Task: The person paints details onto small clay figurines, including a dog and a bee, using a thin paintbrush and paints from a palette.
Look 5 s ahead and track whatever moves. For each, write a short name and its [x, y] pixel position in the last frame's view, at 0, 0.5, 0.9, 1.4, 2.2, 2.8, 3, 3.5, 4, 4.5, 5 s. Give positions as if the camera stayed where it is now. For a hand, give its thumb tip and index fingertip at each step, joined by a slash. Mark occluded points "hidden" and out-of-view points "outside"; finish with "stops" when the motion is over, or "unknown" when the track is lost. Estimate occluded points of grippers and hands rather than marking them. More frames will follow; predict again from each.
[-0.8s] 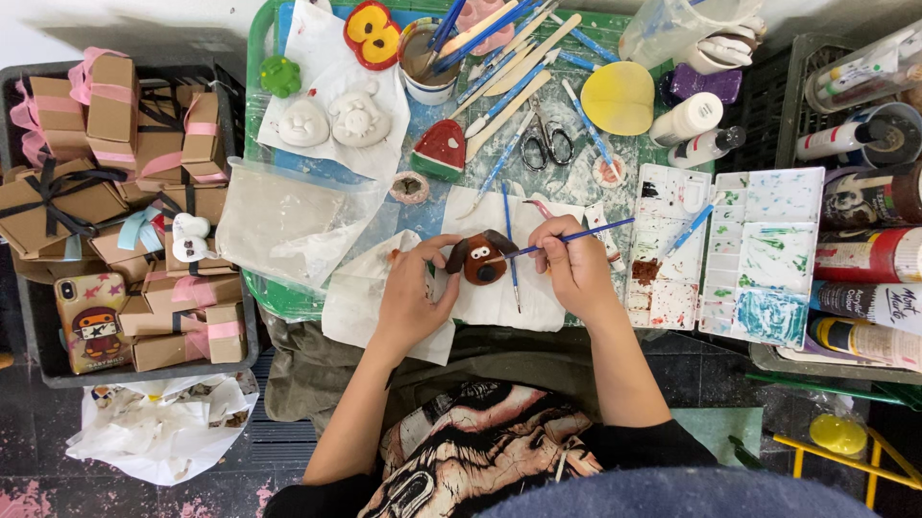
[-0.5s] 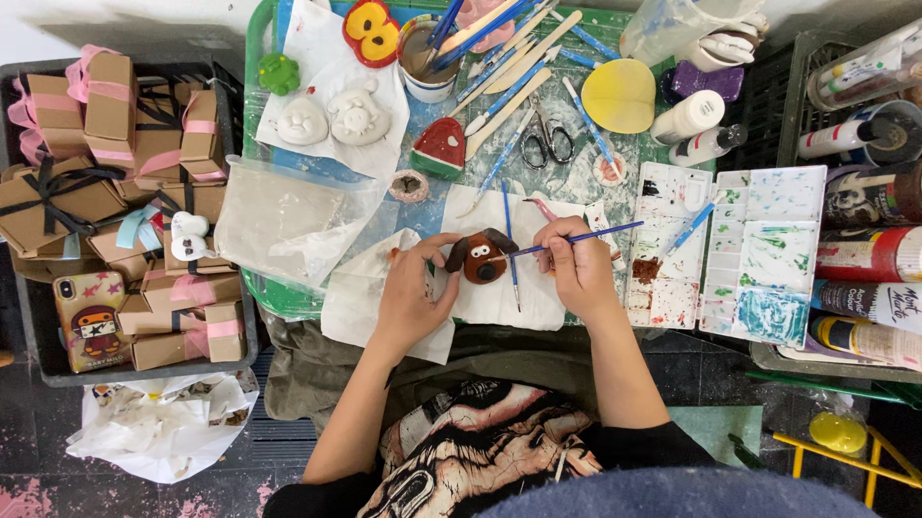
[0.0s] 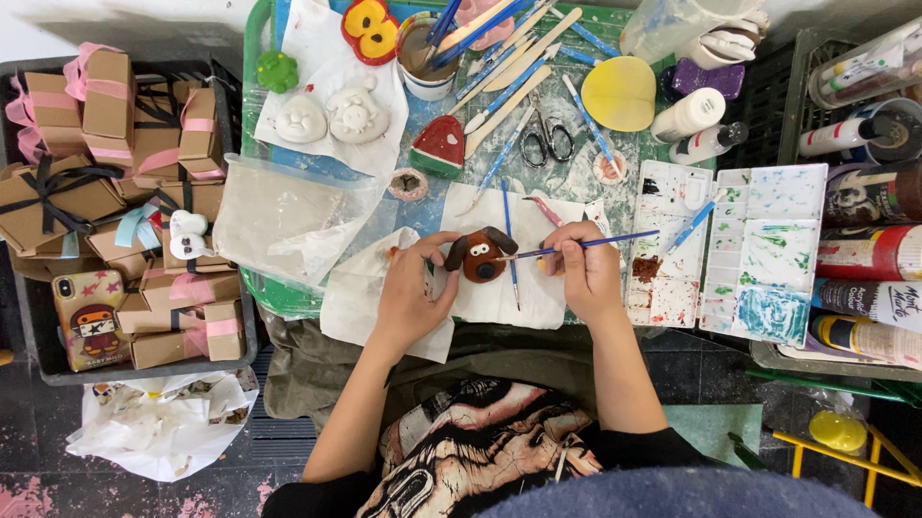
brown clay dog figurine: [481, 258] [481, 257] [481, 258] [482, 259] [482, 257] [482, 257] [482, 257] [483, 257] [484, 256] [466, 232] [468, 238]
thin dark blue paintbrush: [582, 245] [602, 268] [585, 279] [577, 277] [591, 276] [589, 283] [588, 280] [601, 293] [634, 292] [611, 292] [593, 287]
left hand: [455, 275]/[438, 260] [454, 274]/[437, 260] [454, 274]/[438, 260] [455, 275]/[438, 261] [456, 274]/[439, 261] [456, 274]/[437, 261] [456, 273]/[439, 260] [456, 275]/[439, 259] [461, 269]/[451, 223] [433, 249]/[422, 219] [438, 259]/[438, 230]
right hand: [567, 241]/[557, 245] [599, 262]/[589, 263] [581, 274]/[576, 271] [574, 273]/[569, 269] [587, 266]/[577, 266] [585, 274]/[576, 272] [584, 273]/[575, 269] [599, 284]/[589, 280] [631, 280]/[614, 276] [613, 288]/[603, 286] [598, 286]/[588, 281]

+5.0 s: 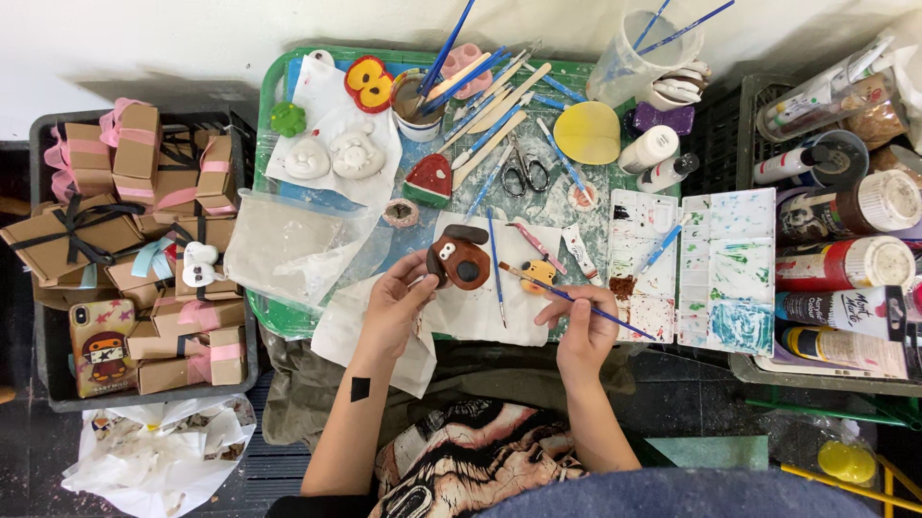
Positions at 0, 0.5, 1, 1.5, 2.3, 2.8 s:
brown clay dog figurine: [461, 260] [465, 265] [458, 278] [460, 284] [454, 288] [453, 288]
thin dark blue paintbrush: [578, 302] [577, 301] [579, 303] [575, 315] [708, 302] [718, 316]
left hand: [432, 279]/[433, 254] [436, 282]/[436, 260] [431, 295]/[424, 276] stops
right hand: [582, 300]/[574, 297] [581, 298]/[568, 295] [583, 302]/[567, 296] [574, 315]/[556, 308] [711, 293]/[698, 294] [719, 304]/[703, 304]

